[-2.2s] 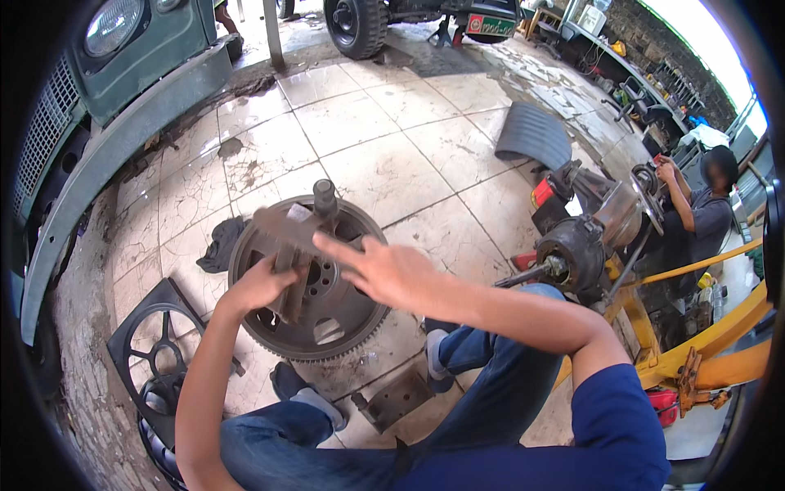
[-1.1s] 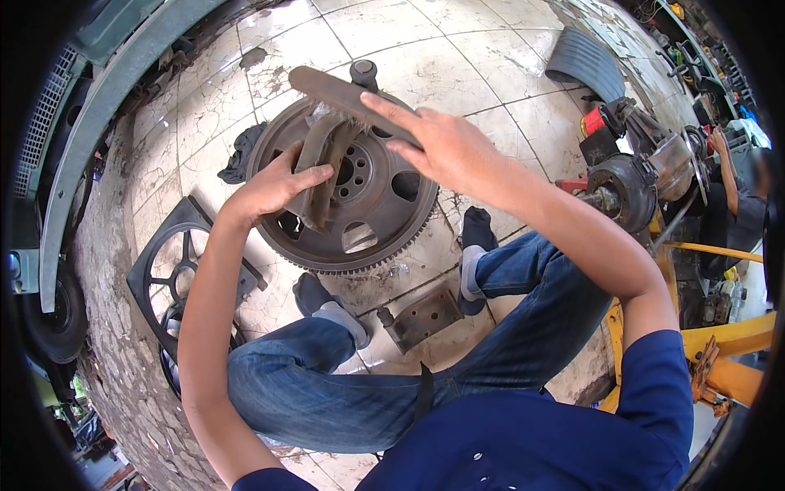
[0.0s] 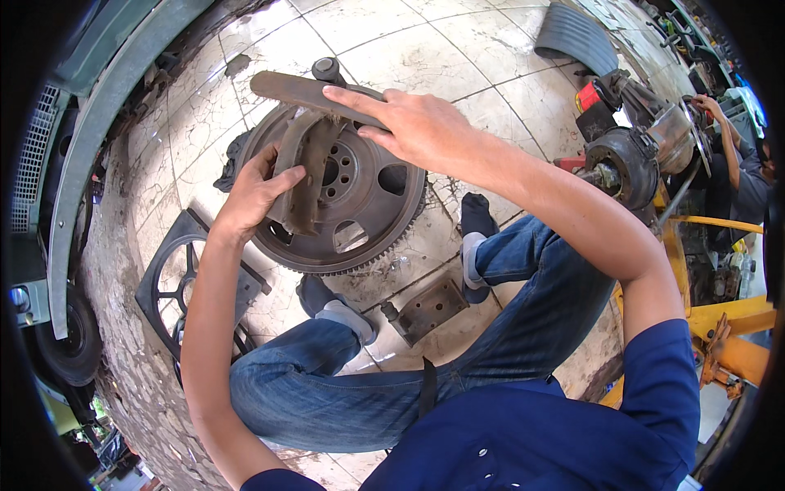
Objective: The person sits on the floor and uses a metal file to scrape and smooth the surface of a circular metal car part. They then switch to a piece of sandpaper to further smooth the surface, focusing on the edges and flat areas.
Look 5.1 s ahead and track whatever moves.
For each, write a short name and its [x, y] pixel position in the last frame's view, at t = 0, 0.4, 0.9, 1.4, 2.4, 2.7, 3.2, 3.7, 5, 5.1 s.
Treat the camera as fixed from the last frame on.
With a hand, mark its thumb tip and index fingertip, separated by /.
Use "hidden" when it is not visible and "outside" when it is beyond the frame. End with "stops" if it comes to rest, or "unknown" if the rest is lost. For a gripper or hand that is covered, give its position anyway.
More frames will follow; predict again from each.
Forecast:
wooden-handled wire brush: [321, 98] [316, 116] [315, 105] [325, 100] [318, 113] [314, 116] [313, 113] [310, 117] [310, 94] [310, 94]
left hand: [303, 169]/[297, 146] [295, 165]/[292, 145] [287, 159]/[281, 145] [315, 151]/[309, 138] [318, 147]/[310, 139] [316, 149]/[305, 136] [310, 147]/[302, 137] [315, 148]/[293, 134] [286, 178]/[270, 176] [285, 181]/[268, 172]
right hand: [363, 137]/[328, 96] [351, 158]/[313, 113] [353, 147]/[314, 101] [365, 137]/[326, 92] [365, 150]/[322, 107] [367, 158]/[321, 115] [363, 153]/[320, 107] [355, 153]/[315, 107] [352, 131]/[317, 93] [352, 129]/[317, 92]

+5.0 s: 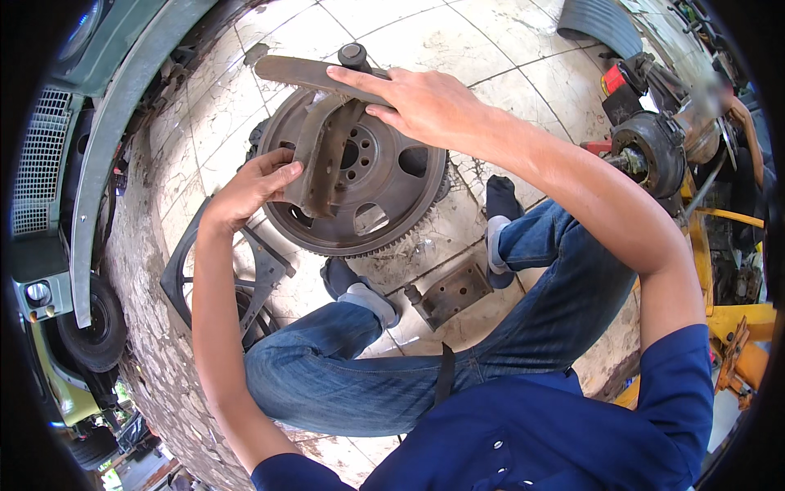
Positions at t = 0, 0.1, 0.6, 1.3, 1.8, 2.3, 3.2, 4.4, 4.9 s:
wooden-handled wire brush: [325, 79] [325, 78] [321, 76] [315, 77] [315, 97] [317, 104] [327, 97] [327, 89] [326, 104]
left hand: [305, 161]/[290, 160] [304, 164]/[288, 156] [313, 179]/[294, 156] [302, 180]/[284, 151] [297, 184]/[280, 146] [295, 182]/[278, 150] [302, 179]/[280, 156] [313, 160]/[283, 138] [325, 153]/[309, 133]
right hand: [370, 113]/[332, 77] [370, 111]/[332, 76] [364, 110]/[324, 74] [355, 116]/[316, 79] [362, 136]/[320, 93] [362, 146]/[321, 101] [370, 139]/[330, 94] [371, 126]/[330, 85] [373, 139]/[329, 100]

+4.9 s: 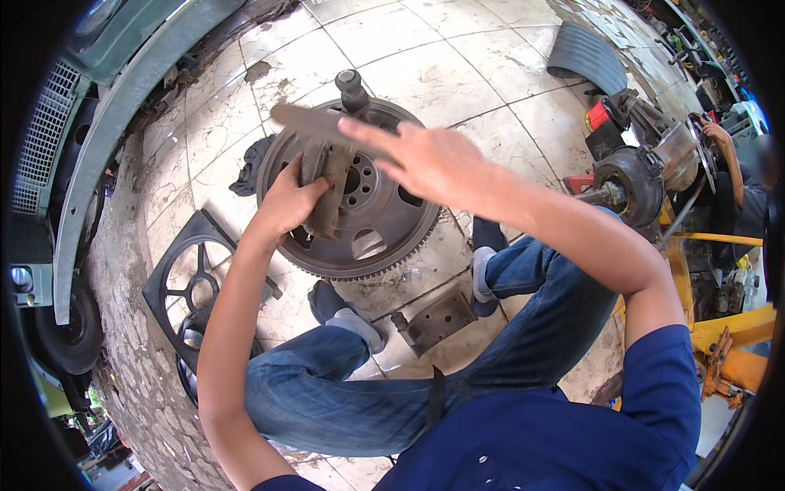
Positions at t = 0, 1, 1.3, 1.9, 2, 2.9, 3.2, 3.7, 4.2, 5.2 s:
wooden-handled wire brush: [337, 130] [342, 134] [346, 145] [347, 141] [356, 125] [352, 118] [354, 120] [350, 119] [342, 140] [342, 134]
left hand: [329, 177]/[313, 157] [335, 177]/[328, 180] [335, 184]/[330, 178] [336, 182]/[332, 179] [337, 181]/[332, 178] [328, 175]/[322, 182] stops
right hand: [378, 168]/[342, 126] [388, 171]/[347, 132] [394, 181]/[349, 136] [394, 173]/[353, 132] [398, 165]/[357, 123] [390, 155]/[351, 115] [395, 165]/[355, 125] [395, 158]/[353, 121] [387, 177]/[344, 140] [408, 162]/[344, 137]

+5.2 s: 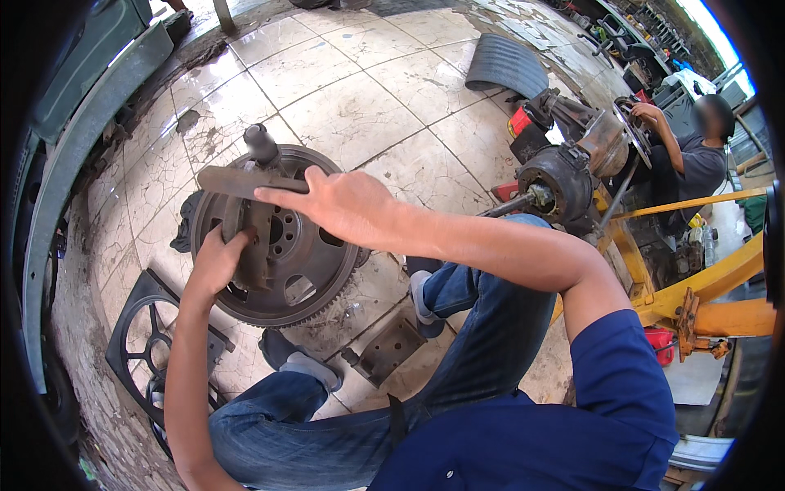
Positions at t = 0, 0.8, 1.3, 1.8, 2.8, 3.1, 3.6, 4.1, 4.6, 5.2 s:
wooden-handled wire brush: [256, 187] [255, 200] [259, 180] [255, 200] [258, 189] [259, 185] [254, 199] [266, 197] [277, 167] [279, 172]
rusty metal bracket with pin: [249, 218] [248, 226] [249, 215] [248, 222] [248, 220] [247, 217] [247, 221] [252, 218] [260, 205] [259, 207]
left hand: [248, 230]/[246, 233] [246, 231]/[244, 235] [247, 231]/[245, 232] [249, 231]/[245, 239] [251, 220]/[253, 236] [247, 217]/[261, 234] [244, 230]/[267, 248] [260, 242]/[275, 238] [266, 239]/[273, 228] [265, 241]/[264, 226]
right hand: [322, 205]/[258, 190] [305, 229]/[258, 205] [307, 213]/[262, 182] [307, 227]/[259, 199] [314, 223]/[266, 193] [306, 218]/[260, 188] [305, 231]/[258, 198] [315, 228]/[267, 195] [320, 212]/[277, 172] [322, 215]/[278, 180]

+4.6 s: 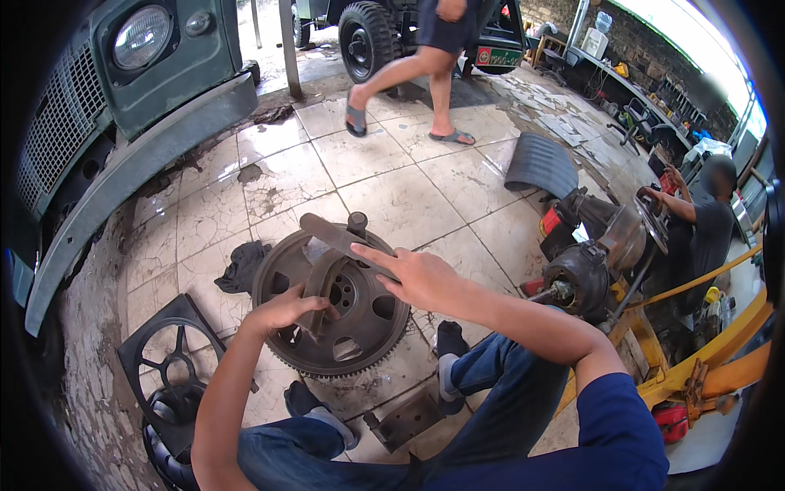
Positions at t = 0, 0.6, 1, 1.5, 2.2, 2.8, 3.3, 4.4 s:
wooden-handled wire brush: [351, 245] [351, 250] [341, 266] [352, 246] [338, 264] [343, 263] [348, 241] [346, 247]
right hand: [379, 288]/[351, 249] [381, 291]/[350, 256] [378, 297]/[348, 261] [379, 285]/[351, 248] [376, 297]/[345, 260] [384, 293]/[347, 262] [404, 259]/[354, 245] [371, 287]/[347, 245]

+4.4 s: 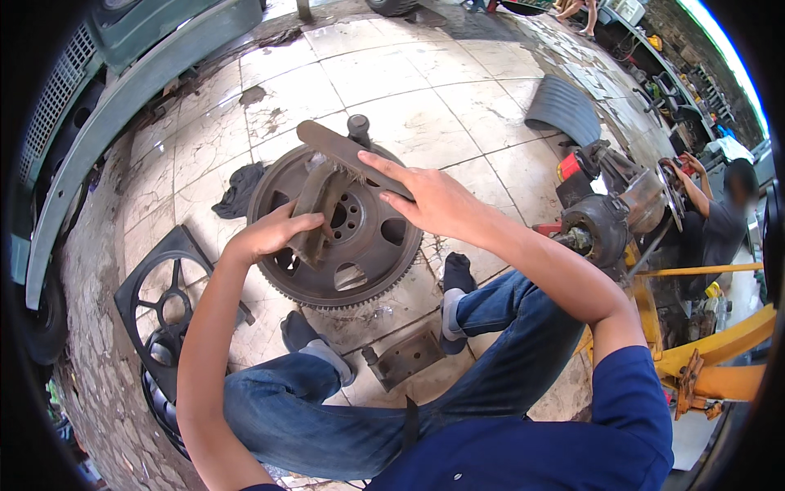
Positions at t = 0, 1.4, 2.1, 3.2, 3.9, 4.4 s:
wooden-handled wire brush: [356, 160] [349, 175] [351, 163] [338, 179] [337, 178] [344, 170]
right hand: [381, 207]/[356, 158] [376, 214]/[353, 164] [380, 205]/[355, 157] [383, 214]/[344, 184] [385, 212]/[343, 184] [388, 212]/[347, 179]

